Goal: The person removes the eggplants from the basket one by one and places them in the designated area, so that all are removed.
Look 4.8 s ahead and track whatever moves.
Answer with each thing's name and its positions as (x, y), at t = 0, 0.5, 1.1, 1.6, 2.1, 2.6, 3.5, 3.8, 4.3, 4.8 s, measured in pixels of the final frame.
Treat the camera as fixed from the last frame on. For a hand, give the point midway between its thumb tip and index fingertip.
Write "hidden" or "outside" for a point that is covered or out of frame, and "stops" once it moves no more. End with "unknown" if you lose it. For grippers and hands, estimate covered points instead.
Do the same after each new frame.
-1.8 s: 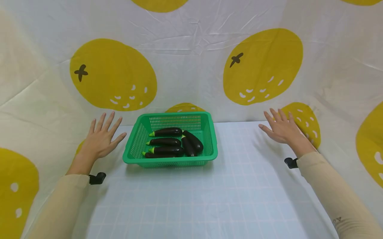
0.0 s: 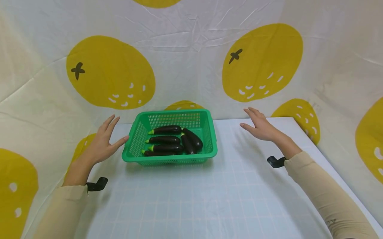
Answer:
dark purple eggplant: (193, 139) (193, 139) (193, 139) (193, 139) (193, 139) (193, 139) (190, 136) (190, 136) (190, 133) (191, 130)
left hand: (120, 128) (123, 131) (125, 138) (128, 142) (132, 143) unknown
right hand: (244, 117) (236, 119) (223, 121) (210, 125) (199, 129) (189, 135) (191, 140) (192, 142) (192, 138) (192, 133)

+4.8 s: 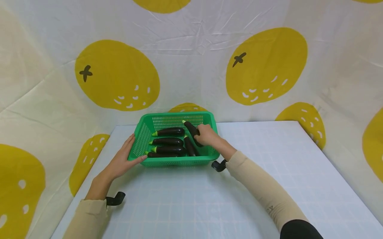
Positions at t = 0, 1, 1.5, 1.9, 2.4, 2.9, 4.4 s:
dark purple eggplant: (194, 132) (199, 129) (210, 126) (217, 127) (227, 129) (230, 134) (227, 137)
right hand: (195, 135) (201, 132) (212, 129) (220, 130) (229, 132) (232, 136) (231, 135)

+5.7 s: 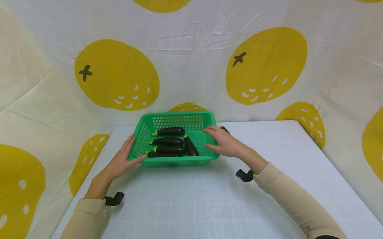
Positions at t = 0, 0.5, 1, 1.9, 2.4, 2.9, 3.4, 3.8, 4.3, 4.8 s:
dark purple eggplant: (191, 147) (191, 147) (188, 145) (192, 142) (191, 142) (191, 141) (194, 136) (198, 134) (205, 128) (213, 126)
right hand: (203, 139) (189, 144) (184, 147) (193, 149) (192, 148) (189, 142) (191, 136) (196, 133) (204, 127) (212, 126)

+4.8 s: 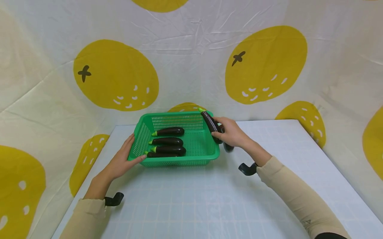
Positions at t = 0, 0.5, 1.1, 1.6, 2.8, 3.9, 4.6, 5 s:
dark purple eggplant: (212, 125) (225, 127) (234, 130) (239, 132) (238, 136) stops
right hand: (212, 126) (224, 127) (234, 130) (239, 132) (238, 136) (241, 132) (224, 134) (214, 136)

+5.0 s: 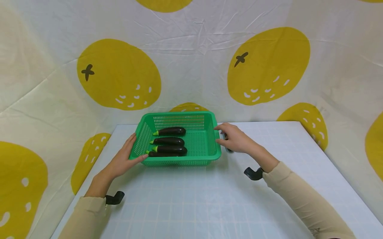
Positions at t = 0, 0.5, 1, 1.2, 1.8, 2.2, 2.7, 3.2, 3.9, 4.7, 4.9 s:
dark purple eggplant: (171, 149) (171, 149) (171, 149) (171, 149) (170, 148) (170, 148) (174, 148) (180, 146) (190, 140) (203, 129) (208, 128)
right hand: (215, 136) (202, 140) (183, 145) (177, 147) (170, 149) (175, 149) (181, 154) (184, 149) (193, 142) (208, 133) (213, 132)

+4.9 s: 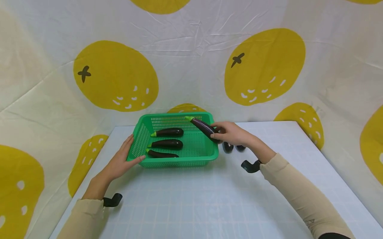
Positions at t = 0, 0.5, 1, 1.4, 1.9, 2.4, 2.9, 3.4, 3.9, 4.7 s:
dark purple eggplant: (206, 129) (215, 131) (227, 130) (238, 130) (246, 131) (249, 133) (249, 135) stops
right hand: (210, 133) (219, 136) (231, 135) (241, 134) (250, 134) (254, 137) (254, 138) (254, 138) (255, 137) (237, 135)

